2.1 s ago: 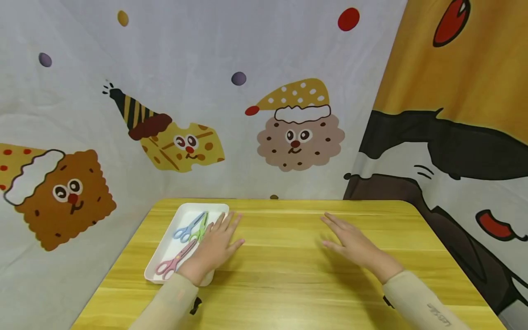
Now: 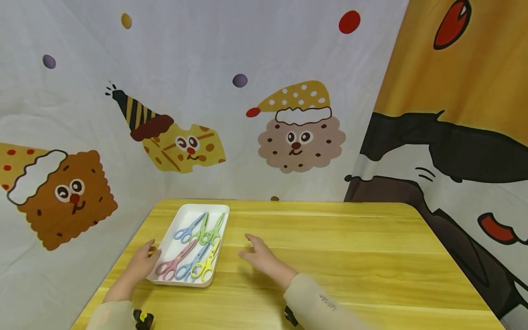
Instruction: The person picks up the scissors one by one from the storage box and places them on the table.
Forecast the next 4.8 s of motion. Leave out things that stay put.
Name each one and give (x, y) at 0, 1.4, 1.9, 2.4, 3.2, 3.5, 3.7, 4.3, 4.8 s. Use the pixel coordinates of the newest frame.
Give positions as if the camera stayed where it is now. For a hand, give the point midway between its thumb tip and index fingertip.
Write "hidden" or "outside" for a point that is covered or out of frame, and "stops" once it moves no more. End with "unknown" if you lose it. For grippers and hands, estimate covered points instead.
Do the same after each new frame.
white plastic tray: (188, 245) (189, 245) (190, 244) (195, 244) (207, 245) (211, 245) (215, 245) (227, 245) (235, 245)
left hand: (156, 246) (155, 252) (156, 253) (162, 255) (174, 255) (179, 255) (183, 255) (195, 255) (204, 254)
right hand: (243, 244) (218, 254) (220, 255) (226, 255) (238, 255) (243, 255) (247, 256) (259, 255) (267, 255)

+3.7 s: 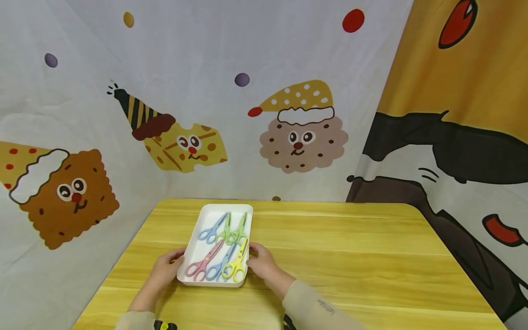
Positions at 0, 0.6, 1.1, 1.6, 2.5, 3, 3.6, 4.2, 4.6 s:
white plastic tray: (216, 245) (228, 245) (237, 245) (247, 246) (263, 246) (269, 247) (277, 246) (285, 247) (289, 247)
left hand: (185, 255) (197, 255) (205, 254) (216, 254) (232, 255) (239, 255) (246, 256) (255, 257) (258, 257)
right hand: (248, 256) (260, 255) (269, 256) (279, 256) (296, 258) (303, 258) (310, 258) (319, 259) (322, 259)

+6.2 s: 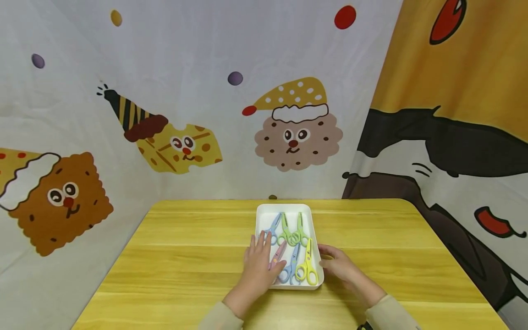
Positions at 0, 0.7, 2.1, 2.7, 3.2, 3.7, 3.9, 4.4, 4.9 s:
yellow scissors: (307, 264) (307, 264) (306, 255) (306, 253) (304, 251) (303, 251) (302, 250) (295, 243) (283, 236)
left hand: (279, 248) (303, 260) (309, 274) (308, 273) (306, 271) (305, 268) (305, 268) (296, 259) (284, 249)

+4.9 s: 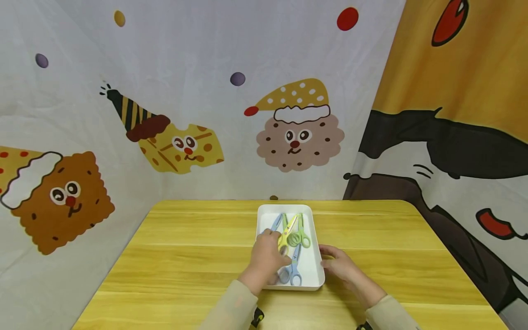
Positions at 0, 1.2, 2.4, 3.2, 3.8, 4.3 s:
yellow scissors: (284, 237) (250, 230) (236, 230) stops
left hand: (286, 249) (253, 239) (238, 240) (239, 240) (241, 242) (241, 245)

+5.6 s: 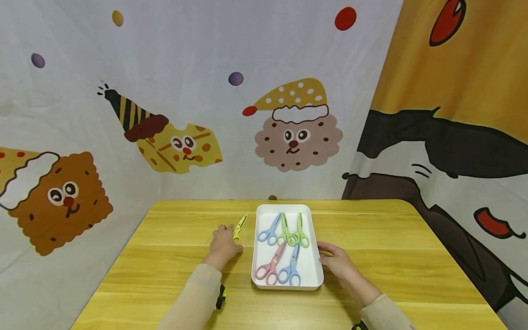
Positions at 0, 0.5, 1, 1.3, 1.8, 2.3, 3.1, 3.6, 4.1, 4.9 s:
blue scissors: (292, 267) (292, 267) (292, 267) (292, 267) (292, 267) (292, 267) (292, 267) (292, 267) (296, 257) (290, 258)
left hand: (238, 236) (242, 225) (256, 223) (265, 226) (283, 236) (294, 252) (297, 269) (300, 273) (300, 275) (289, 272)

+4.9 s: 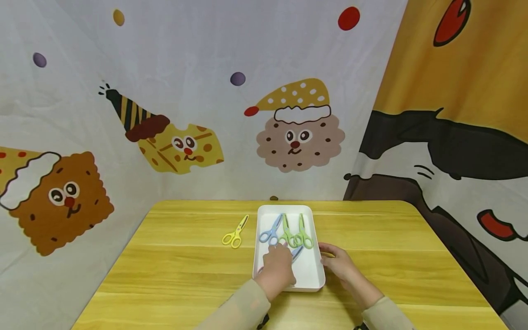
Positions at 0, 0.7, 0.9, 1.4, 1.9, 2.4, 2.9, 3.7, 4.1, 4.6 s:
blue scissors: (292, 259) (288, 260) (288, 261) (287, 252) (285, 246) (279, 240) (271, 235) (256, 231) (247, 229) (238, 229)
left hand: (291, 274) (287, 263) (286, 264) (284, 263) (283, 257) (278, 252) (271, 247) (256, 242) (247, 239) (239, 238)

